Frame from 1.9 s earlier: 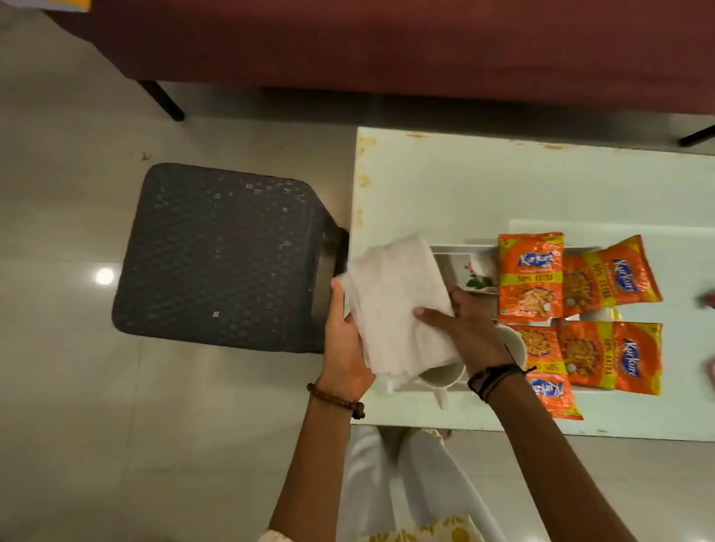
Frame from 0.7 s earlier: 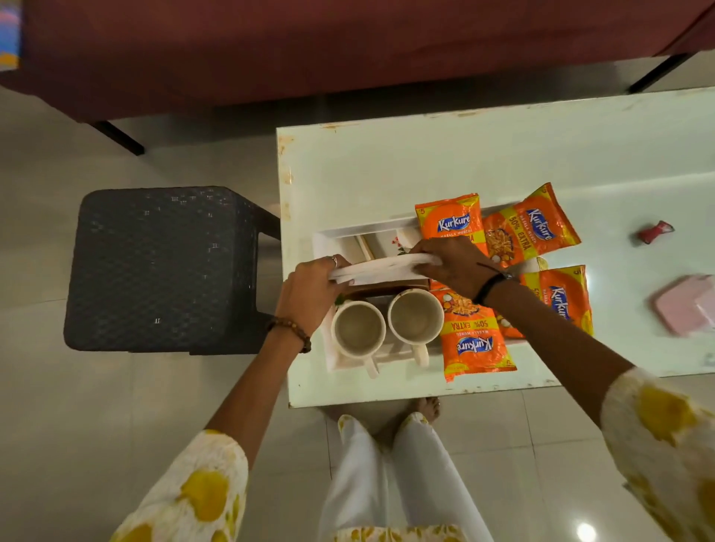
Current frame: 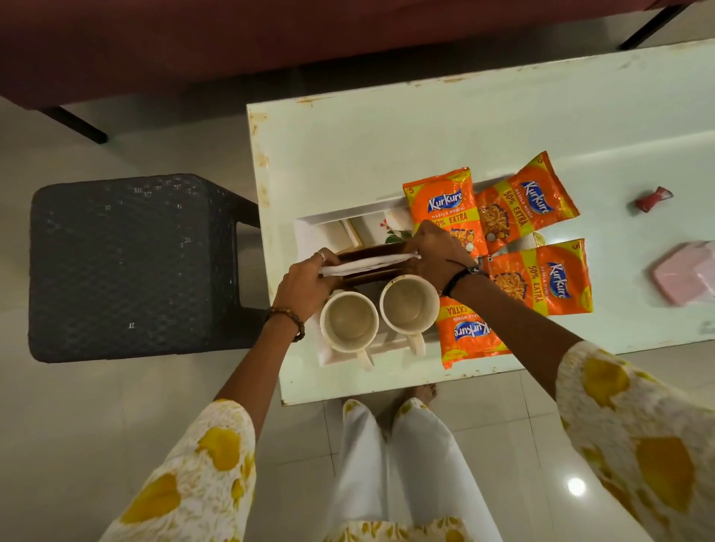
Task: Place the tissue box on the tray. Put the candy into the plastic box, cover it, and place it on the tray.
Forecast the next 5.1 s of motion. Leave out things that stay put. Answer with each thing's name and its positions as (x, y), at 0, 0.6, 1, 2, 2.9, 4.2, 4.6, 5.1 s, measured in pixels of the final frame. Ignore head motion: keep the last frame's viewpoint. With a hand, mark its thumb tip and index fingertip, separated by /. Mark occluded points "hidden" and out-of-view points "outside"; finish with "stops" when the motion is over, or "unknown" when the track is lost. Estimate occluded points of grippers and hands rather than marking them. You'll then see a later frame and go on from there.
clear plastic box: (693, 274) (693, 274) (693, 274) (678, 269) outside (655, 244) (646, 242) (713, 206)
pink plastic lid: (685, 274) (685, 274) (685, 274) (666, 269) outside (676, 270) stops
red wrapped candy: (652, 199) (652, 199) (652, 199) (652, 199) (652, 199) (652, 199) (688, 178) outside
left hand: (338, 276)/(338, 266) (328, 275)/(320, 267) (412, 275)/(409, 234) (693, 272)/(686, 247) outside (681, 273)/(666, 210) (667, 267)/(661, 212) outside
right hand: (411, 255)/(406, 249) (421, 247)/(413, 245) (442, 247)/(444, 220) (694, 274)/outside outside (701, 202)/(690, 187) (705, 174)/(697, 179) outside

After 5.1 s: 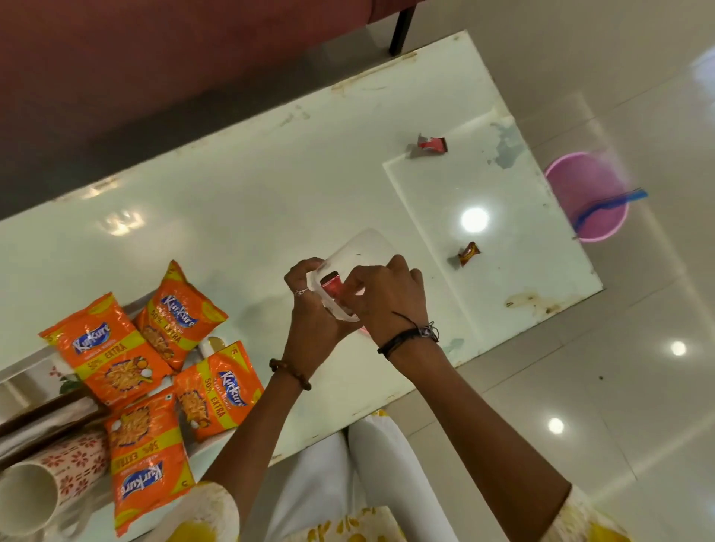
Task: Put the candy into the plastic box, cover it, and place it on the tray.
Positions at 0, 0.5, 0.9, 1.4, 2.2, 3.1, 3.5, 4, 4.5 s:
clear plastic box: (352, 272) (386, 277) (381, 277) (375, 278) (367, 258) (345, 255) (329, 269) (285, 301) (271, 317)
pink plastic lid: (383, 319) (383, 319) (383, 319) (383, 319) (383, 319) (383, 319) (383, 319) (370, 293) (347, 290)
red wrapped candy: (335, 289) (376, 282) (385, 271) (380, 278) (384, 249) (371, 242) (351, 257) (313, 289) hidden
red wrapped candy: (432, 144) (432, 144) (432, 144) (432, 144) (432, 144) (342, 254) (322, 277) (277, 311) (270, 324)
gold and brown wrapped candy: (468, 254) (466, 253) (451, 255) (401, 249) (379, 260) (355, 266) (344, 269) (301, 303) (293, 316)
left hand: (362, 310)/(345, 288) (403, 316)/(381, 273) (390, 320)/(364, 263) (389, 315)/(372, 287) (381, 300)/(342, 247) (352, 288)/(342, 266) (343, 301)/(297, 263) (298, 337)/(252, 290) (294, 352)/(249, 302)
right hand: (338, 284)/(341, 290) (466, 255)/(479, 255) (440, 258)/(463, 235) (388, 252)/(407, 236) (428, 188)/(416, 181) (346, 252)/(349, 256) (390, 261)/(391, 249) (346, 294)/(379, 244) (345, 281)/(370, 268)

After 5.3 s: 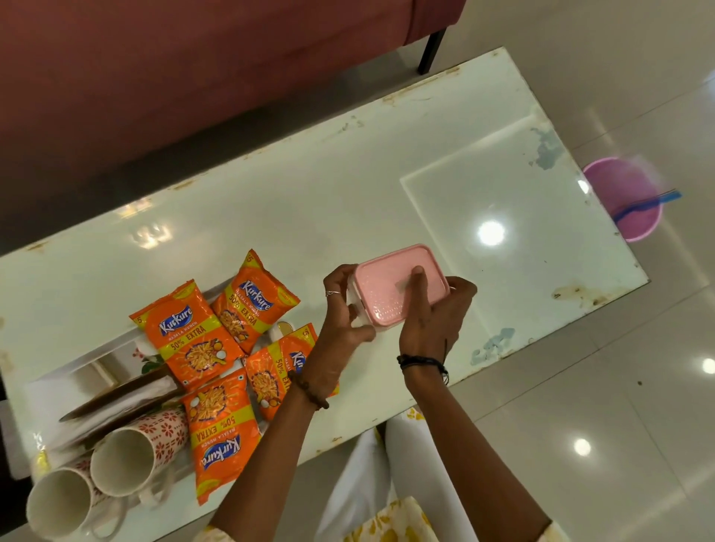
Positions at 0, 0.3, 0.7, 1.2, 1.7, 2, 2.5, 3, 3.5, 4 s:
clear plastic box: (391, 294) (386, 294) (390, 302) (382, 305) (340, 305) (253, 341) (53, 396) (84, 384) stops
pink plastic lid: (401, 285) (389, 287) (389, 299) (382, 302) (343, 299) (267, 333) (85, 380) (115, 369) (120, 367) (112, 367)
left hand: (385, 328)/(367, 269) (371, 292)/(360, 263) (366, 293)/(362, 253) (337, 265)/(354, 282) (293, 291)/(291, 295) (205, 346)/(200, 347) outside (41, 406)/(49, 406) (54, 400)/(52, 393) (52, 410)/(43, 396)
right hand: (422, 269)/(439, 281) (404, 269)/(428, 278) (409, 255)/(399, 276) (403, 260)/(393, 275) (370, 288)/(361, 281) (287, 315)/(289, 302) (89, 364)/(98, 345) (110, 361)/(119, 346) (115, 358)/(120, 341) (122, 359)/(116, 341)

